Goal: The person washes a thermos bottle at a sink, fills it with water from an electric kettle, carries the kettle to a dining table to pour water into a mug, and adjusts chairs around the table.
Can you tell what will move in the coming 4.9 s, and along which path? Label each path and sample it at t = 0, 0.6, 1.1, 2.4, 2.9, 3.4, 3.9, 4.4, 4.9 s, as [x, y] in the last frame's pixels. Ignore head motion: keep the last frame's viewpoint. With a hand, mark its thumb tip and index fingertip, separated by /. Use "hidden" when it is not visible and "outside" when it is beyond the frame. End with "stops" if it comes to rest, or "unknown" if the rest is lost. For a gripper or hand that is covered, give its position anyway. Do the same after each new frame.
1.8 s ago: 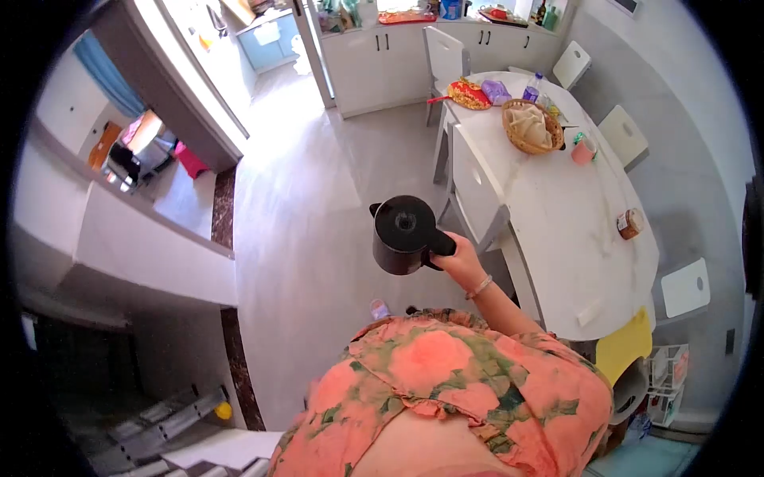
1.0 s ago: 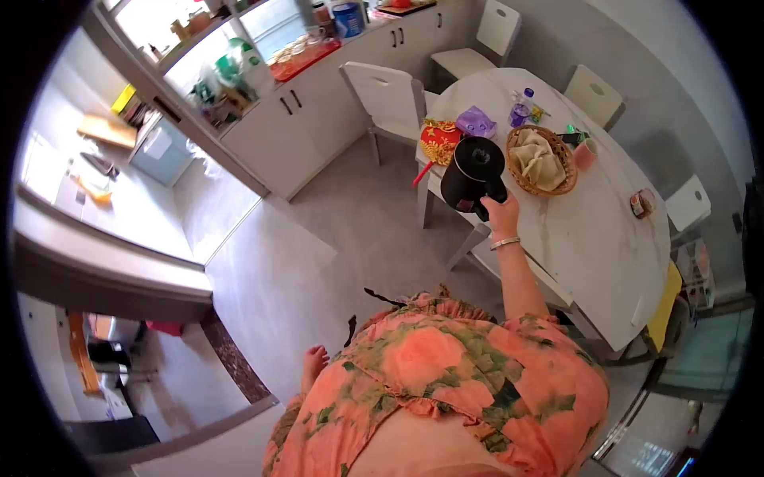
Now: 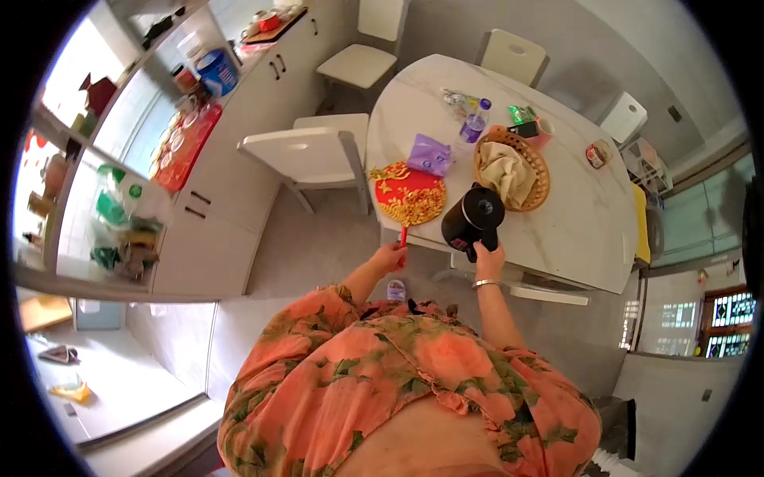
pink mug: [541, 131] [541, 131] [542, 132] [559, 119] [412, 180] [419, 196] stops
red and gold hand fan: [409, 194] [413, 151] [420, 141] stops
left hand: [407, 248]/[407, 251] [411, 193]/[412, 197] [425, 194]/[416, 187] [414, 212]/[412, 185] [406, 224]/[406, 207] [284, 322]/[278, 318] [274, 322]/[269, 317] [260, 326]/[256, 320] [256, 327]/[253, 320]
right hand: [478, 239]/[484, 236] [474, 243]/[497, 235] [540, 135]/[557, 120] [558, 106]/[571, 103] [405, 180]/[413, 147] [405, 198]/[412, 173] stops

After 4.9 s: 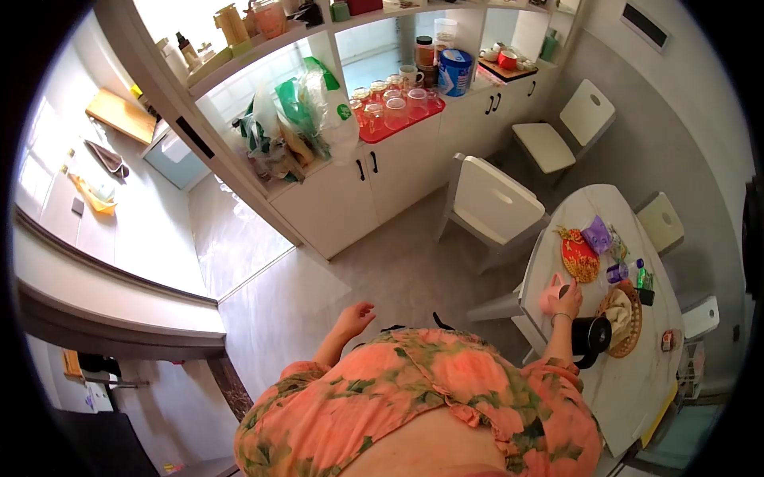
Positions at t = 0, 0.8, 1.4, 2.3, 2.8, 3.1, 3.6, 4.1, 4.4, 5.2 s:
left hand: [374, 314]/[371, 306] [384, 323]/[381, 315] [434, 325]/[430, 317] [455, 326]/[450, 318] [448, 328]/[444, 319] [447, 323]/[444, 313] [451, 326]/[449, 315] [467, 333]/[465, 323] [478, 340]/[476, 329] [477, 345]/[473, 336]
right hand: [553, 299]/[574, 278] [531, 288]/[550, 269] [510, 317]/[524, 296] [516, 319]/[532, 294] [514, 320]/[530, 297] [513, 322]/[529, 301] [519, 327]/[536, 308] [514, 333]/[529, 315] [512, 336]/[525, 316] [508, 338]/[521, 316]

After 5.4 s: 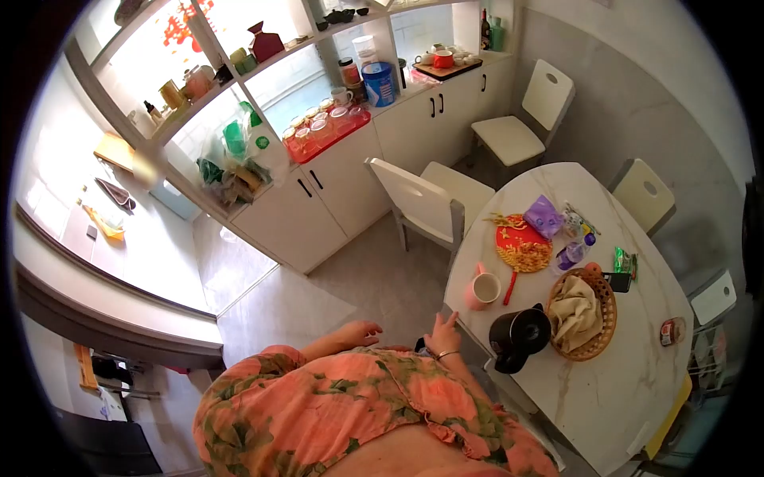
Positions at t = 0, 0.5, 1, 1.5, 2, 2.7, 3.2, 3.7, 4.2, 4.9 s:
left hand: [377, 340]/[379, 332] [344, 348]/[347, 339] [336, 352]/[340, 343] [339, 358]/[346, 348] [346, 359]/[349, 349] [389, 375]/[390, 365] [386, 363]/[386, 353] [335, 309]/[337, 300] [316, 262]/[319, 256] [364, 187]/[367, 160]
right hand: [427, 336]/[442, 312] [423, 333]/[441, 312] [414, 358]/[427, 345] [462, 377]/[473, 378] [499, 366]/[514, 383] [532, 378]/[539, 378] [561, 375]/[565, 377] [410, 251]/[423, 238] [425, 190]/[421, 198] [417, 170]/[405, 174]

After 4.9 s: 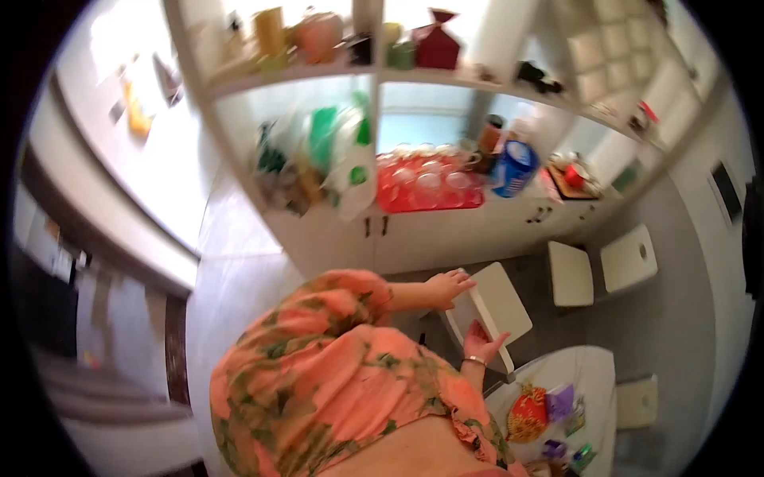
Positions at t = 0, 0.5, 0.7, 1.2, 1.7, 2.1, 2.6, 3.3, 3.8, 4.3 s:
white dining chair: [486, 312] [487, 314] [486, 316] [488, 314] [470, 321] [427, 335] [380, 359] [363, 385] [364, 386] [372, 402]
left hand: [449, 308]/[471, 282] [442, 304]/[447, 280] [434, 297]/[436, 276] [464, 281]/[453, 276] [448, 274]/[445, 284] [393, 280]/[392, 293] [327, 336]/[323, 339] [359, 263]/[360, 267] [371, 245]/[373, 249] [383, 253]/[382, 257]
right hand: [508, 331]/[494, 320] [506, 327]/[498, 320] [506, 327]/[500, 319] [506, 330]/[499, 322] [471, 329]/[468, 324] [409, 352]/[406, 346] [344, 394]/[345, 391] [329, 439]/[332, 447] [349, 459]/outside outside

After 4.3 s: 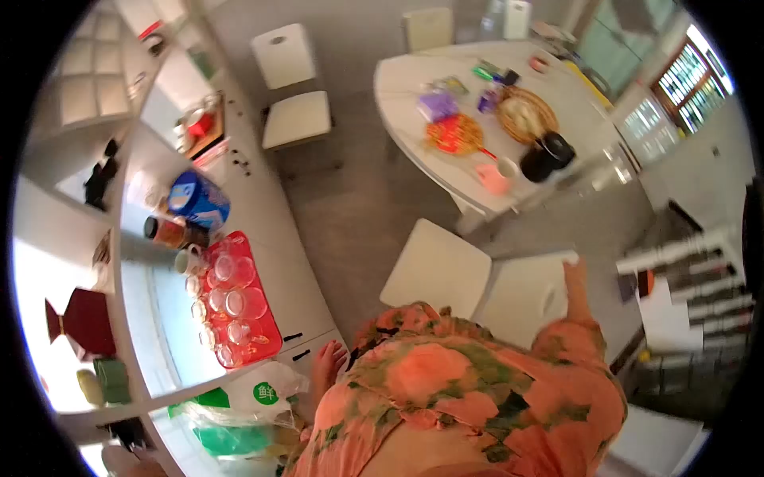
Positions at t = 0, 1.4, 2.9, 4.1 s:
small jar with dark contents: hidden hidden [113, 100] [110, 70]
left hand: [332, 342]/[334, 340] [238, 170]/[220, 174] [160, 71]/[154, 60] [154, 75]/[143, 67]
right hand: [562, 261]/[578, 258] [371, 116]/[372, 108] [109, 96]/[100, 94] [111, 76]/[106, 66]

